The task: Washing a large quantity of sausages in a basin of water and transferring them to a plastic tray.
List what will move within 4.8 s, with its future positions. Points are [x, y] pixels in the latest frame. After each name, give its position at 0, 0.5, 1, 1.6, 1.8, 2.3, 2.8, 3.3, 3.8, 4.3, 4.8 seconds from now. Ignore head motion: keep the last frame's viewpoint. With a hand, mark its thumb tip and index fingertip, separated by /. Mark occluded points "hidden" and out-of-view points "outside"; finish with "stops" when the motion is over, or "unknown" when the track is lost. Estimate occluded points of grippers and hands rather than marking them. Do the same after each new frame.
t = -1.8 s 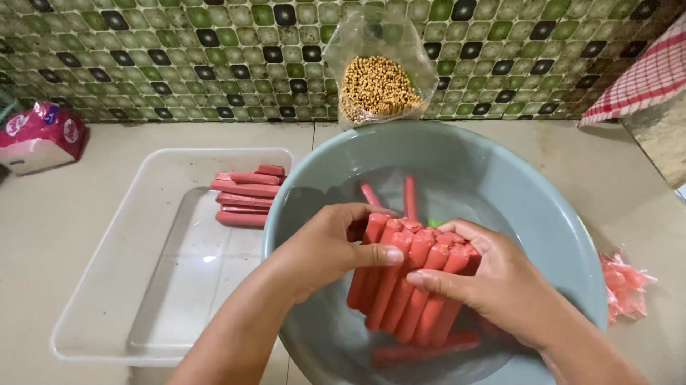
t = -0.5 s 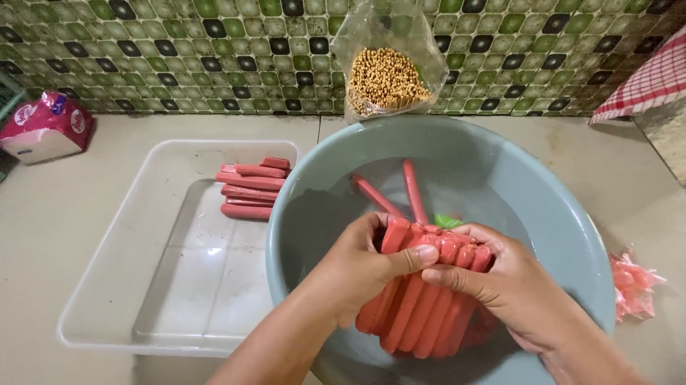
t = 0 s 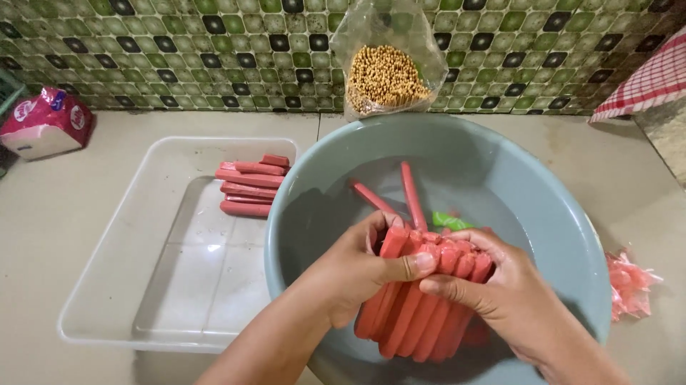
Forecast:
block of stuck-together red sausages: [422, 294] [426, 291] [447, 272] [435, 249] [420, 264] [442, 249] [436, 263] [440, 254] [417, 242] [394, 290] [410, 300]
left hand: [432, 256]/[410, 241] [435, 259]/[410, 242] [430, 239]/[418, 228] [458, 294]/[418, 197] [465, 270]/[439, 210] [426, 205]/[436, 226] [436, 199]/[437, 218] [440, 199]/[424, 223] [385, 176]/[386, 214] [417, 302]/[368, 252] [441, 298]/[387, 263]
right hand: [421, 278]/[427, 242] [421, 278]/[425, 243] [428, 265]/[471, 253] [416, 243]/[444, 231] [466, 204]/[427, 213] [484, 177]/[451, 191] [486, 168]/[476, 229] [506, 180]/[513, 224] [474, 175]/[485, 210] [400, 205]/[425, 237] [418, 220]/[432, 249]

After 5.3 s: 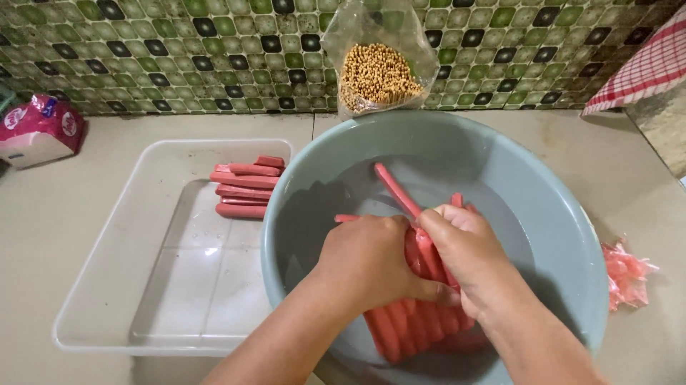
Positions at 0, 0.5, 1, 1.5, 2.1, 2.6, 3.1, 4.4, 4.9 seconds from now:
block of stuck-together red sausages: [416, 294] [388, 211] [378, 206] [376, 203] [371, 201] [370, 199] [372, 195] [383, 201] [389, 202]
left hand: [454, 302]/[405, 257] [386, 226]/[379, 180] [386, 209]/[374, 172] [389, 206]/[372, 167] [377, 206]/[370, 168] [376, 204]/[369, 167] [384, 206]/[368, 171] [397, 217]/[375, 176] [396, 216]/[380, 176]
right hand: [425, 225]/[436, 237] [400, 160]/[399, 173] [391, 158]/[391, 168] [389, 161]/[388, 164] [387, 154]/[386, 164] [389, 149]/[385, 161] [396, 144]/[390, 154] [400, 160]/[392, 178] [406, 158]/[398, 165]

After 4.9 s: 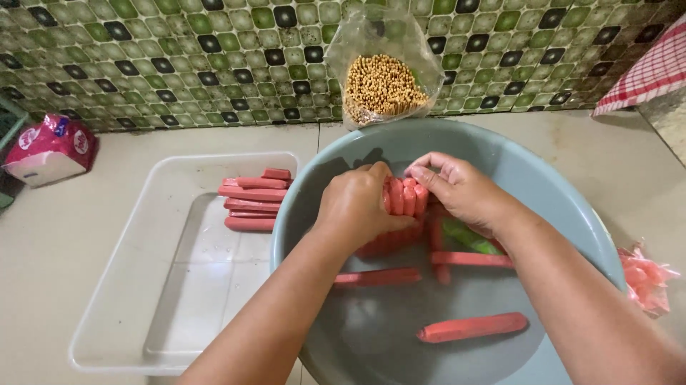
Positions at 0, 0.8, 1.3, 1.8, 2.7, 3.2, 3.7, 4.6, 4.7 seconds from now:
block of stuck-together red sausages: [397, 212] [393, 212] [392, 209] [395, 212] [393, 210] [390, 206] [397, 178] stops
left hand: [405, 226]/[387, 185] [388, 227]/[380, 179] [397, 226]/[381, 182] [400, 226]/[382, 183] [399, 235]/[386, 178] [397, 236]/[377, 179] [380, 157]/[366, 157] [412, 207]/[378, 175] [406, 209]/[378, 180]
right hand: [412, 167]/[405, 173] [404, 191]/[411, 188] [413, 192]/[428, 204] [413, 193]/[422, 191] [412, 220]/[410, 189] [413, 227]/[405, 194] [413, 191]/[418, 166] [407, 192]/[423, 164] [410, 194]/[426, 174]

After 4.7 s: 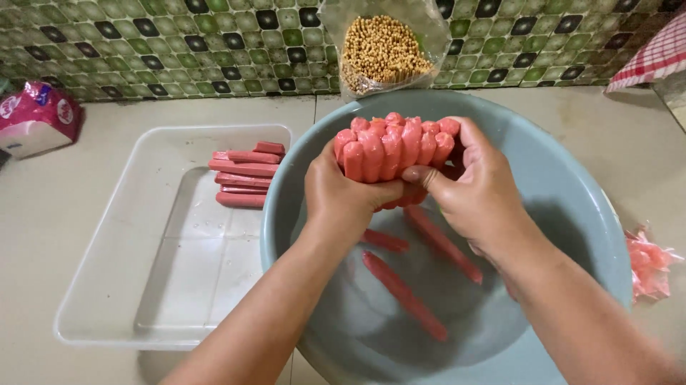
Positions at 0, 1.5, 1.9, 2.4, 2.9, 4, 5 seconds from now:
block of stuck-together red sausages: [394, 156] [394, 161] [394, 168] [396, 165] [391, 153] [418, 139] [408, 125]
left hand: [402, 185]/[374, 154] [426, 165]/[396, 135] [423, 172]/[368, 147] [419, 178]/[361, 145] [410, 153]/[379, 129] [451, 139]/[391, 149] [431, 118]/[387, 127]
right hand: [407, 170]/[426, 148] [426, 144]/[418, 115] [415, 143]/[436, 138] [418, 137]/[440, 134] [412, 165]/[412, 141] [491, 72]/[463, 114] [504, 76]/[479, 101]

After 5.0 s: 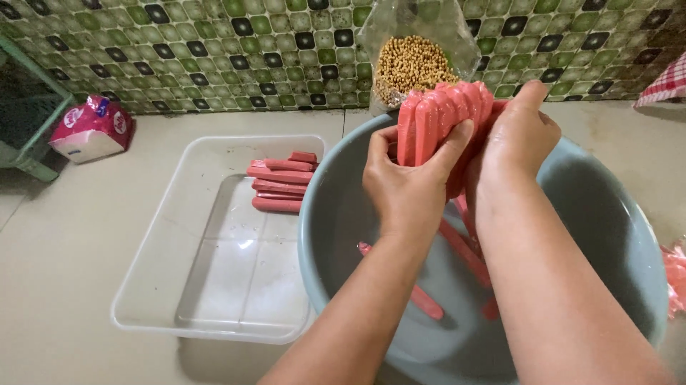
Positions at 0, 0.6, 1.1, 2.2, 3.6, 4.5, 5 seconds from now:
block of stuck-together red sausages: [442, 134] [418, 146] [410, 148] [425, 154] [389, 228] [401, 259] [409, 262]
single red sausage: hidden [466, 115] [459, 121] [534, 155] [465, 210] [459, 201] [456, 202]
single red sausage: hidden hidden hidden hidden [453, 224] [444, 208] [437, 205]
left hand: [467, 126]/[422, 136] [418, 113]/[402, 136] [409, 120]/[396, 152] [406, 112]/[389, 130] [420, 186]/[393, 192] [426, 207]/[403, 212] [459, 201]/[443, 189]
right hand: [534, 88]/[509, 112] [459, 86]/[460, 151] [455, 89]/[442, 139] [536, 131]/[531, 141] [462, 212]/[464, 204] [447, 193]/[442, 180] [442, 188]/[438, 180]

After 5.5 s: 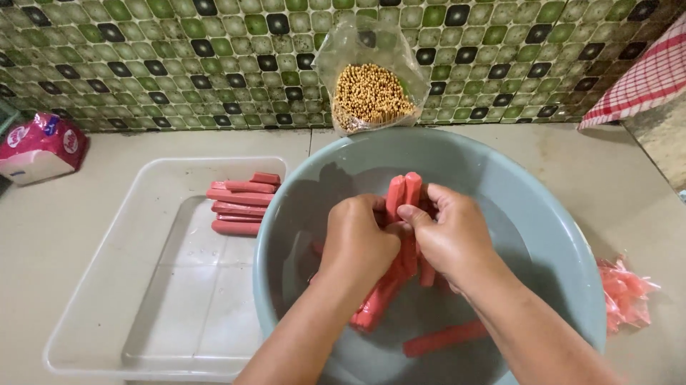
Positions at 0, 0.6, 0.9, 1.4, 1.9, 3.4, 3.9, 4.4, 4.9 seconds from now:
block of stuck-together red sausages: [370, 289] [370, 289] [370, 289] [370, 289] [368, 274] [347, 251] [405, 263] [346, 209] [349, 242]
single red sausage: [413, 219] [428, 256] [421, 237] [440, 232] [431, 222] [421, 207] [453, 187] [423, 223] [419, 199]
single red sausage: [394, 217] [408, 248] [395, 238] [404, 228] [401, 286] stops
left hand: [405, 230]/[392, 218] [406, 189]/[422, 212] [385, 182]/[414, 211] [400, 198]/[397, 223] [388, 257]/[335, 232] [365, 234]/[354, 248] [389, 224]/[396, 244] [345, 184]/[331, 198] [358, 216]/[336, 218]
right hand: [403, 205]/[401, 202] [421, 180]/[407, 210] [440, 173]/[413, 207] [445, 198]/[449, 188] [444, 232]/[432, 233] [420, 216]/[413, 219] [422, 187]/[427, 195] [416, 228]/[412, 237] [413, 193]/[402, 196]

